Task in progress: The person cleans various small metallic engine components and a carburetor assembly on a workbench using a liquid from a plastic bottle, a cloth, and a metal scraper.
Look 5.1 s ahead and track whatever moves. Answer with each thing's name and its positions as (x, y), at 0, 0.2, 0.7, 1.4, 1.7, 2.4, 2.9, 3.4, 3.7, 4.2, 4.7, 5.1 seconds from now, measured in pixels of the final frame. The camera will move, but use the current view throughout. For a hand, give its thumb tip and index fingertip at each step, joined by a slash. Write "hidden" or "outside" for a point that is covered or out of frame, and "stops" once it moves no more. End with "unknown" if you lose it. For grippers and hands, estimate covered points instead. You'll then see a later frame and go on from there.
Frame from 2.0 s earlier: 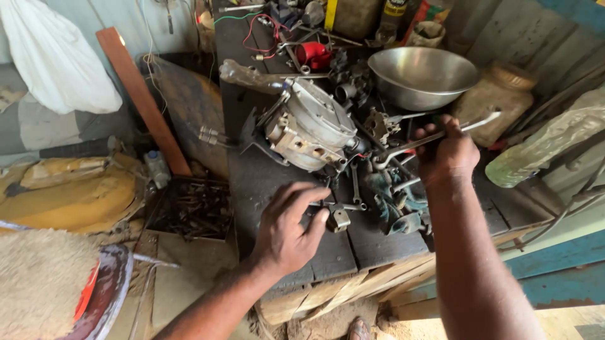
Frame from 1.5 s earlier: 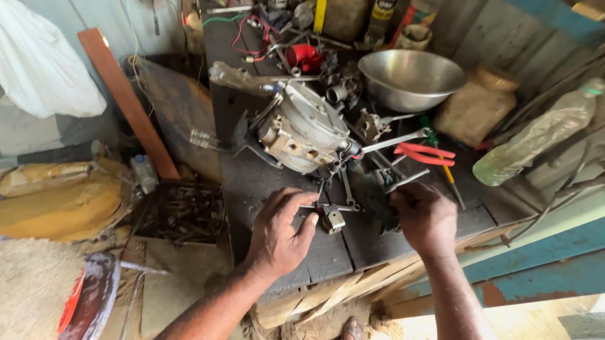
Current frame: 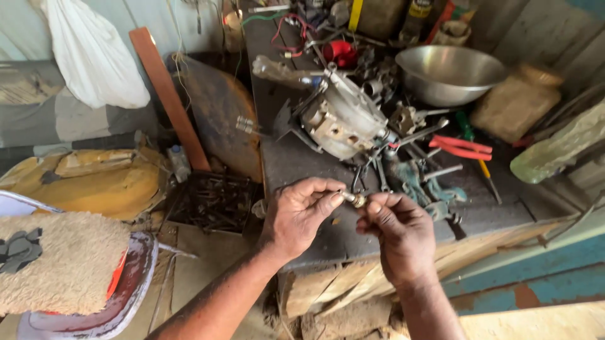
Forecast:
clear plastic bottle with blue cap: (282, 73) (282, 73) (282, 73) (282, 73) (302, 77) (267, 57) (369, 201) (509, 134) (435, 131) (427, 127) (437, 115) (415, 102)
small silver metal pin: (344, 195) (345, 187) (354, 199) hidden hidden hidden hidden hidden hidden (340, 202) (348, 195) (354, 189)
small brass threaded fitting: (359, 200) (355, 195) (352, 218) hidden hidden (354, 216) (355, 219) (356, 223) (356, 223) hidden hidden hidden
left hand: (339, 197)/(342, 187) (343, 192)/(345, 180) (356, 202)/(356, 199) (292, 99)/(288, 92) (295, 79)/(298, 63) (281, 77)/(267, 61) (363, 215)/(387, 204) (351, 201)/(330, 210) (355, 205)/(333, 202) (337, 183)/(336, 184) (343, 182)/(345, 177) (358, 184)/(360, 184)
right hand: (377, 203)/(374, 199) (367, 204)/(369, 201) (353, 223)/(359, 215) (350, 226)/(351, 209) (351, 223)/(352, 206) (353, 218)/(364, 195) (418, 206)/(372, 223) (478, 170)/(459, 147) (417, 158)/(408, 146) (411, 145)/(402, 137) (416, 137)/(408, 125) (393, 140)/(387, 124)

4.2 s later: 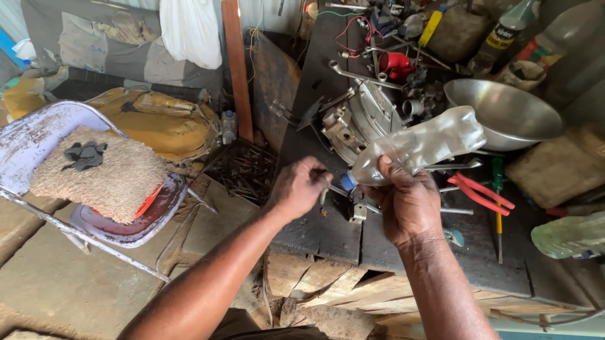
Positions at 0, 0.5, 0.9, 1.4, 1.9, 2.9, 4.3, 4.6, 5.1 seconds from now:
clear plastic bottle with blue cap: (416, 146) (426, 136) (397, 116) (419, 118) (414, 126) (407, 123) (381, 116) (370, 113) (366, 118)
small silver metal pin: (323, 195) (331, 191) (337, 187) (346, 181) hidden hidden hidden hidden hidden
left hand: (327, 177)/(326, 178) (329, 177)/(334, 173) (341, 182)/(346, 184) (338, 173)/(346, 180) (347, 185)/(353, 188) (347, 172)/(341, 165) (339, 168)/(345, 177) (331, 158)/(331, 175) (333, 158)/(341, 168)
right hand: (389, 157)/(390, 149) (393, 151)/(397, 139) (362, 144)/(367, 129) (377, 151)/(382, 133) (373, 162)/(376, 146) (359, 148)/(369, 136) (341, 142)/(351, 131) (333, 145)/(341, 135) (330, 148)/(340, 136)

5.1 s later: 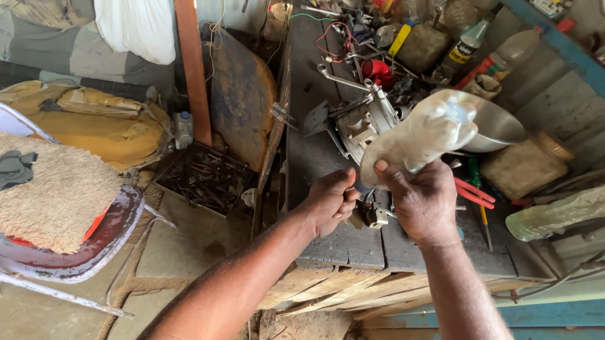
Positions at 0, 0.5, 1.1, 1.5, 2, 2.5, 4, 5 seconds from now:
clear plastic bottle with blue cap: (418, 137) (433, 130) (440, 130) (438, 125) (454, 129) (496, 137) (485, 183) (485, 183)
teal and grey striped cloth: (416, 227) (416, 227) (416, 227) (416, 227) (416, 227) (416, 227) (416, 227) (439, 207)
small silver metal pin: hidden hidden (362, 192) (358, 187) (353, 182) (349, 180) (351, 178) (334, 186)
left hand: (352, 172)/(359, 182) (352, 175)/(364, 172) (373, 195)/(376, 162) (369, 189)/(374, 187) (362, 187)/(366, 180) (360, 183)/(364, 175) (360, 182)/(364, 172) (361, 212)/(359, 202)
right hand: (382, 165)/(385, 153) (391, 154)/(396, 144) (403, 156)/(407, 146) (399, 152)/(404, 144) (412, 132)/(421, 125) (462, 138)/(464, 136) (486, 150)/(495, 127) (477, 193)/(474, 187)

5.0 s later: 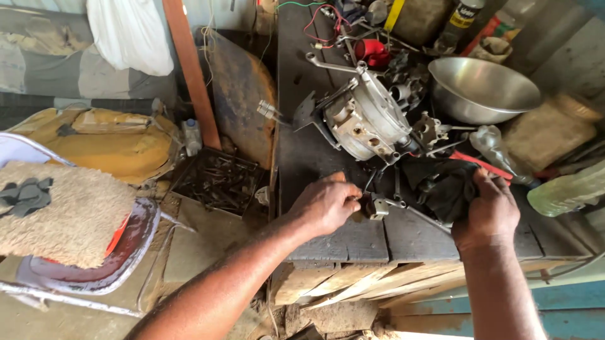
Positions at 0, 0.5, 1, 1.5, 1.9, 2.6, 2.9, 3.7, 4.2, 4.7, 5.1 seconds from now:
teal and grey striped cloth: (442, 189) (495, 166) (496, 281) (439, 311) (413, 298) (372, 290) (373, 293) (364, 285) (377, 294) (371, 291) (358, 292)
small silver metal pin: (327, 181) (319, 186) (330, 204) (352, 229) (358, 240) hidden hidden hidden hidden hidden hidden
left hand: (358, 205)/(356, 194) (317, 192)/(322, 173) (319, 196)/(325, 196) (341, 232)/(345, 220) (349, 236)/(353, 233) (352, 257)/(358, 250) (348, 254)/(347, 248) (343, 261)/(353, 248) (336, 251)/(339, 256) (331, 256)/(337, 255) (327, 249)/(327, 247)
right hand: (483, 170)/(479, 164) (569, 152)/(553, 126) (561, 265)/(534, 256) (493, 300)/(450, 291) (414, 293)/(408, 277) (382, 268)/(370, 263) (388, 259)/(368, 258) (368, 257)/(353, 253) (353, 265)/(355, 268) (340, 276)/(348, 270) (320, 297)/(328, 291)

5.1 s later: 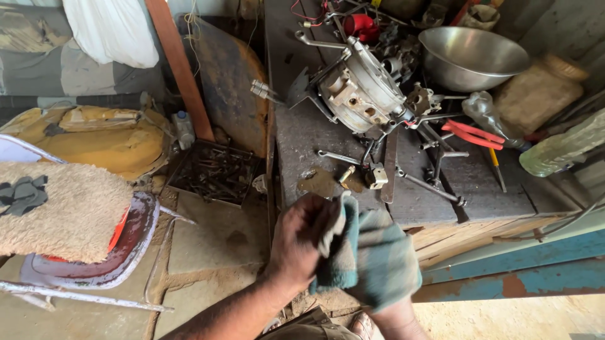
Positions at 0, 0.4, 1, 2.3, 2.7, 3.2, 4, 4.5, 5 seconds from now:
teal and grey striped cloth: (367, 251) (380, 248) (375, 248) (363, 266) (392, 260) (372, 264) (389, 266) (397, 255) (395, 249)
small silver metal pin: hidden hidden hidden (354, 233) (349, 223) (343, 229) hidden hidden (358, 220)
left hand: (334, 214)/(333, 214) (340, 232)/(339, 220) (333, 219)/(341, 218) (341, 232)/(351, 222) (344, 227)/(350, 217) (331, 221)/(343, 222) (346, 242)/(342, 228) (345, 236)/(340, 213) (358, 227)/(355, 208)
right hand: (331, 258)/(338, 251) (339, 237)/(354, 232) (381, 226)/(379, 209) (369, 239)/(357, 237) (335, 244)/(354, 233) (340, 258)/(346, 228) (341, 270)/(343, 240) (354, 253)/(359, 229) (355, 241)/(362, 232)

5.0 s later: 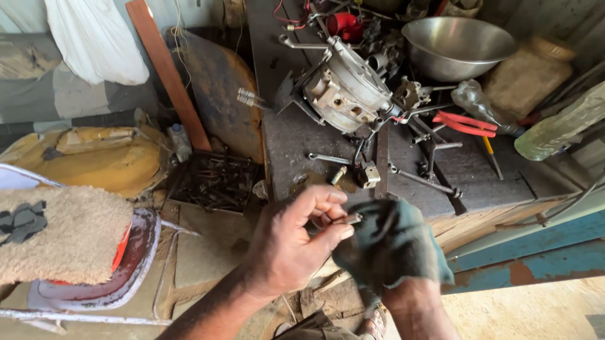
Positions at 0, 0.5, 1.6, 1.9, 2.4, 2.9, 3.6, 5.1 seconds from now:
teal and grey striped cloth: (392, 244) (389, 246) (381, 197) (378, 197) (382, 204) (394, 202) (372, 208) (478, 278)
small silver metal pin: (348, 219) (351, 210) (359, 150) (351, 152) (342, 154) (336, 147) (329, 155) (323, 158)
left hand: (349, 226)/(344, 207) (349, 214)/(345, 207) (366, 159)/(364, 145) (355, 166)/(353, 162) (337, 157)/(342, 145) (336, 147)/(340, 139) (328, 157)/(324, 154) (326, 161)/(325, 157)
right hand: (351, 239)/(358, 229) (368, 233)/(371, 223) (366, 180)/(374, 172) (355, 184)/(362, 176) (353, 182)/(360, 175) (359, 186)/(362, 177) (342, 181)/(346, 173) (406, 200)/(405, 200)

